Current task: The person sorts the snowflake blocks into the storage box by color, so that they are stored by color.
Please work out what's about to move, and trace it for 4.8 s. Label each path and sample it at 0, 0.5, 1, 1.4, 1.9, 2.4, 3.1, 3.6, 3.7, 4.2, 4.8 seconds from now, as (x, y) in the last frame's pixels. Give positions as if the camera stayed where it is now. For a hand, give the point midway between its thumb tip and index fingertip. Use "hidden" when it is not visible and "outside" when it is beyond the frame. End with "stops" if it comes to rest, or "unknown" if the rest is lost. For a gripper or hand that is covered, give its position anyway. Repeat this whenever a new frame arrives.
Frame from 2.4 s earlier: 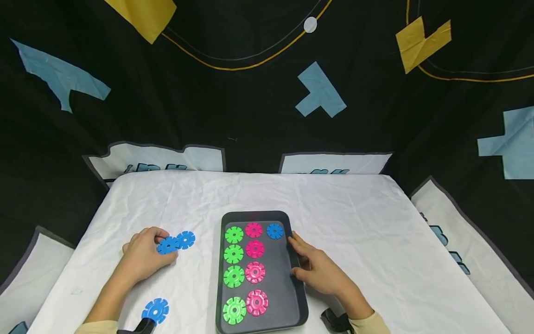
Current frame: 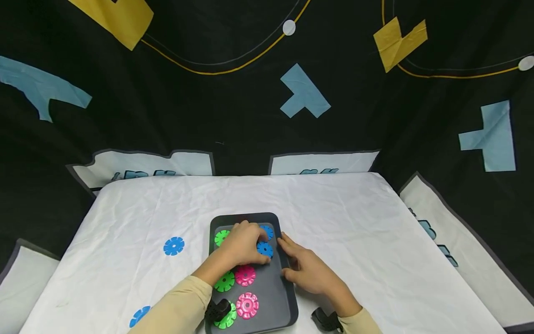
blue snowflake block: (174, 246) (174, 246) (174, 246) (174, 246) (174, 246) (173, 247) (178, 247) (181, 250) (182, 250) (189, 245) (218, 236)
left hand: (263, 249) (264, 248) (249, 227) (212, 221) (176, 229) (170, 245) (175, 246) (179, 249) (179, 249) (187, 243) (216, 236)

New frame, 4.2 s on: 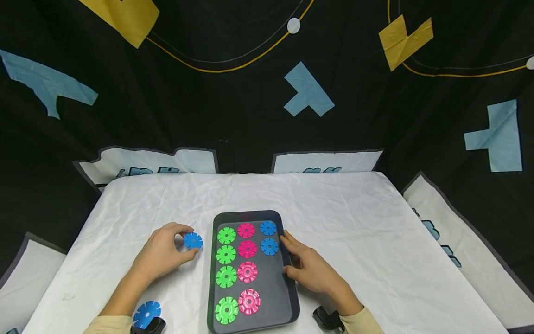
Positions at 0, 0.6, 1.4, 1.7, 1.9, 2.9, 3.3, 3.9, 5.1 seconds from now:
blue snowflake block: (193, 241) (221, 233) (269, 254) (274, 266) stops
left hand: (191, 239) (220, 233) (266, 255) (271, 266) (271, 266) (251, 244) (218, 248) (159, 285) (150, 313)

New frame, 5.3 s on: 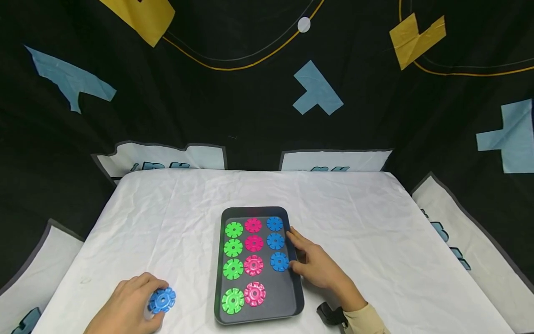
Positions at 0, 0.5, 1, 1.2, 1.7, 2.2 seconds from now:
blue snowflake block: (162, 301) (165, 303) (176, 292) (192, 280) (237, 265) hidden
left hand: (162, 300) (164, 304) (175, 292) (188, 282) (232, 266) unknown

